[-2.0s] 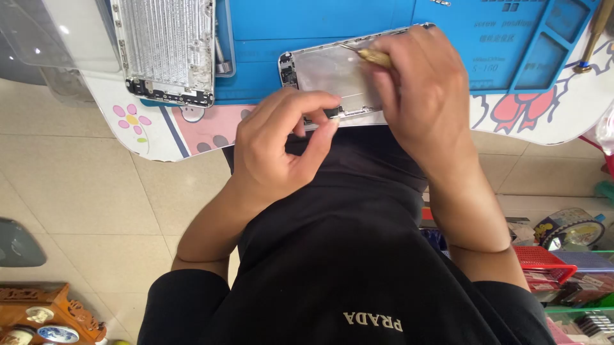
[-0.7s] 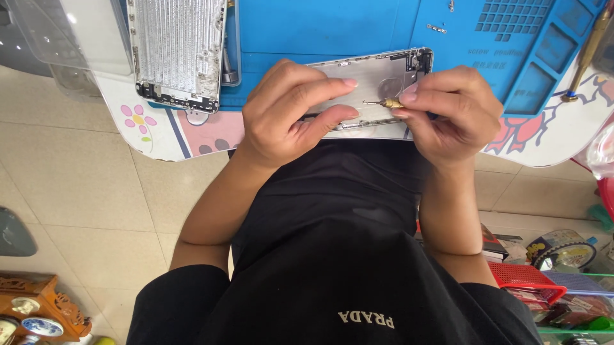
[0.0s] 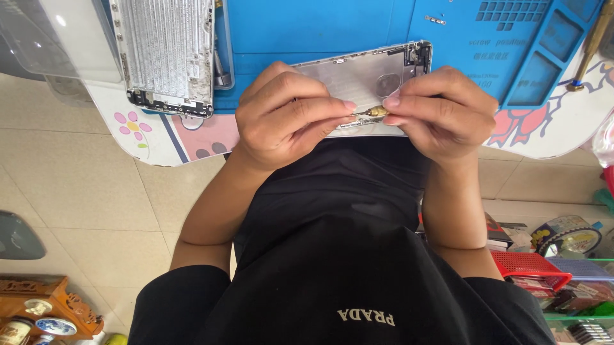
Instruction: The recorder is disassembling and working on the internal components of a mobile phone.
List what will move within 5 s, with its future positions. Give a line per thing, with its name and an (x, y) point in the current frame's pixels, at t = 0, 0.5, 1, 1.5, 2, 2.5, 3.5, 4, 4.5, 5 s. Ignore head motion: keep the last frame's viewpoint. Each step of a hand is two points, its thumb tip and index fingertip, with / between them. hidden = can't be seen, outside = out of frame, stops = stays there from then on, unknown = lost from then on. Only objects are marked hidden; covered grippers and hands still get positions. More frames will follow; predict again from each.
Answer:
gold precision screwdriver: (382, 112) (434, 82) (447, 94) (441, 128) (438, 124) (437, 124) (448, 86) (446, 87) (441, 86) (422, 102)
left hand: (357, 119)/(348, 106) (351, 118)/(337, 111) (357, 121)/(337, 113) (363, 124)/(346, 115) (360, 121)/(343, 115) (361, 121)/(344, 116) (338, 75)/(338, 65) (330, 65)/(328, 59) (321, 64)/(332, 60) (339, 63)/(338, 60)
right hand: (376, 117)/(392, 99) (420, 83)/(473, 55) (409, 117)/(436, 96) (422, 131)/(429, 119) (415, 127)/(422, 112) (416, 126)/(421, 110) (435, 88)/(439, 74) (435, 91)/(440, 74) (431, 89)/(434, 74) (416, 100)/(428, 91)

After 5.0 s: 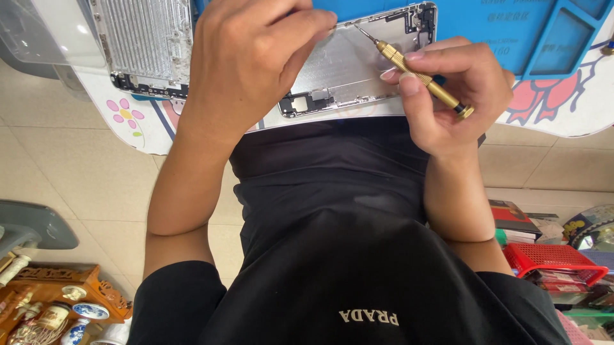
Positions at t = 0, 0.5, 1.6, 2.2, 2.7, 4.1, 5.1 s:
silver phone housing with speaker module: (353, 60) (351, 58) (354, 59) (354, 59) (359, 58) (358, 79) (351, 87)
gold precision screwdriver: (416, 73) (416, 72) (404, 70) (403, 75) (399, 77) (407, 119) (371, 104)
left hand: (319, 33)/(317, 28) (323, 40)/(314, 25) (316, 28)/(314, 27) (324, 28)/(318, 25) (325, 27)/(325, 17) (313, 54)/(310, 54) (309, 57)/(321, 47)
right hand: (409, 70)/(422, 60) (407, 64)/(417, 55) (399, 63)/(407, 56) (395, 66)/(398, 56) (391, 68)/(389, 52) (391, 101)/(399, 91) (358, 96)/(357, 86)

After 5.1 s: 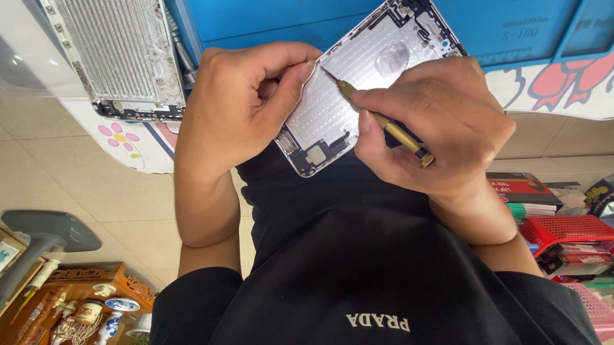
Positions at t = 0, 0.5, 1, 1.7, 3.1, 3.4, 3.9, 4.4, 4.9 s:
silver phone housing with speaker module: (355, 88) (354, 86) (353, 85) (352, 77) (335, 31) stops
gold precision screwdriver: (378, 116) (373, 112) (369, 112) (497, 114) (495, 79) (488, 81) (477, 68) (470, 73) (471, 71)
left hand: (306, 66)/(318, 53) (305, 66)/(317, 55) (304, 65)/(315, 55) (296, 64)/(307, 54) (274, 29)/(279, 23) (274, 30)/(280, 21) (277, 29)/(282, 22) (277, 28)/(282, 22) (280, 27)/(285, 14)
right hand: (362, 107)/(360, 98) (365, 105)/(357, 95) (354, 103)/(352, 94) (480, 99)/(491, 76) (491, 69)/(496, 54) (483, 75)/(489, 58) (479, 78)/(488, 57) (472, 85)/(482, 68) (472, 88)/(482, 71)

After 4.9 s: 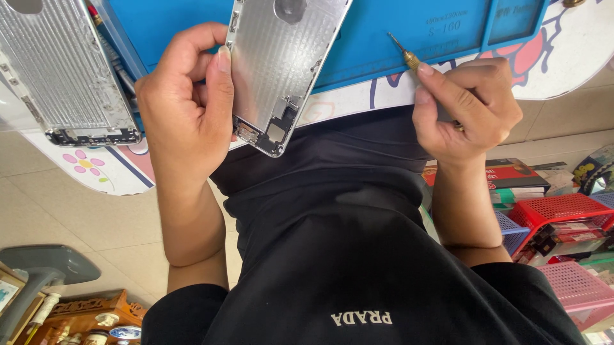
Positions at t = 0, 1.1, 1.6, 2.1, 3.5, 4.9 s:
silver phone housing with speaker module: (281, 48) (296, 65) (291, 63) (291, 62) (295, 62) (288, 71)
gold precision screwdriver: (415, 67) (376, 117) (309, 102) (308, 101) (305, 99) (293, 97)
left hand: (225, 49)/(227, 37) (236, 66)/(238, 53) (234, 67)/(235, 52) (234, 67)/(233, 46) (238, 68)/(235, 49) (235, 76)/(237, 62)
right hand: (421, 83)/(423, 66) (374, 120)/(376, 107) (298, 96)/(298, 92) (298, 97)/(294, 96) (292, 98)/(289, 92) (310, 103)/(293, 97)

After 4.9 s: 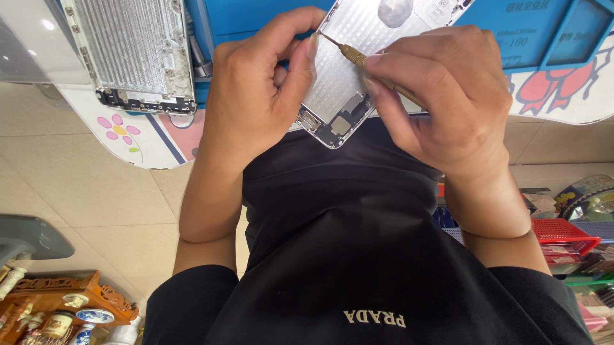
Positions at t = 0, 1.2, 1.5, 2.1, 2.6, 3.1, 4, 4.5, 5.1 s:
silver phone housing with speaker module: (372, 46) (373, 49) (370, 49) (373, 48) (374, 51) (377, 57) (422, 150) (440, 135) (412, 96)
gold precision screwdriver: (376, 73) (378, 74) (375, 75) (376, 72) (374, 75) (352, 64) (473, 119) (433, 127) (457, 100)
left hand: (313, 42)/(320, 27) (310, 43)/(315, 26) (309, 45)/(314, 26) (307, 44)/(312, 25) (307, 44)/(314, 26) (308, 44)/(316, 22) (316, 58)/(326, 31) (345, 45)/outside (333, 90)/outside
right hand: (387, 83)/(383, 72) (383, 88)/(386, 54) (381, 87)/(380, 61) (377, 93)/(381, 53) (394, 89)/(381, 66) (389, 88)/(366, 71) (469, 126)/(497, 102) (447, 127)/(437, 117) (486, 102)/(469, 88)

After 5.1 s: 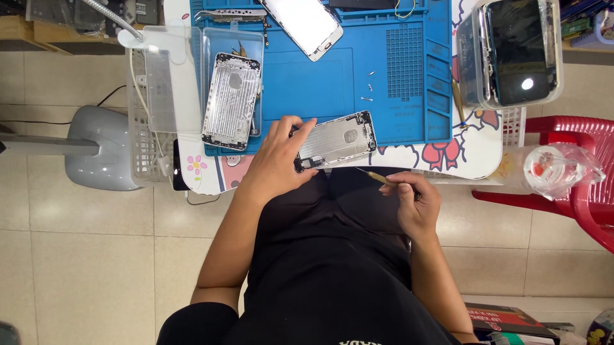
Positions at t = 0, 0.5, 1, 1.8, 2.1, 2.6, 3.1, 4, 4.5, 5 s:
silver phone housing with speaker module: (332, 142) (315, 138) (264, 139) stops
gold precision screwdriver: (387, 182) (380, 173) (374, 169) (376, 174) (381, 203) (360, 229) (312, 197) (311, 196) (298, 198) (287, 192)
bare ribbed silver phone housing: (231, 102) (231, 102) (223, 104) (257, 107) (307, 159) (307, 185) (312, 163) (319, 164) (306, 159) (307, 162)
left hand: (316, 174)/(314, 119) (304, 172)/(298, 122) (264, 149)/(188, 102) (272, 165)/(225, 85) (297, 217)/(309, 135) (266, 169)/(325, 165) (271, 153)/(320, 149) (278, 155)/(323, 150) (267, 151)/(318, 154) (268, 156)/(299, 150)
right hand: (400, 181)/(392, 177) (398, 171)/(387, 167) (371, 169)/(375, 162) (379, 180)/(377, 166) (388, 208)/(385, 195) (355, 227)/(363, 216) (316, 200)/(314, 191) (315, 197)/(313, 187) (303, 208)/(300, 189) (296, 207)/(287, 185)

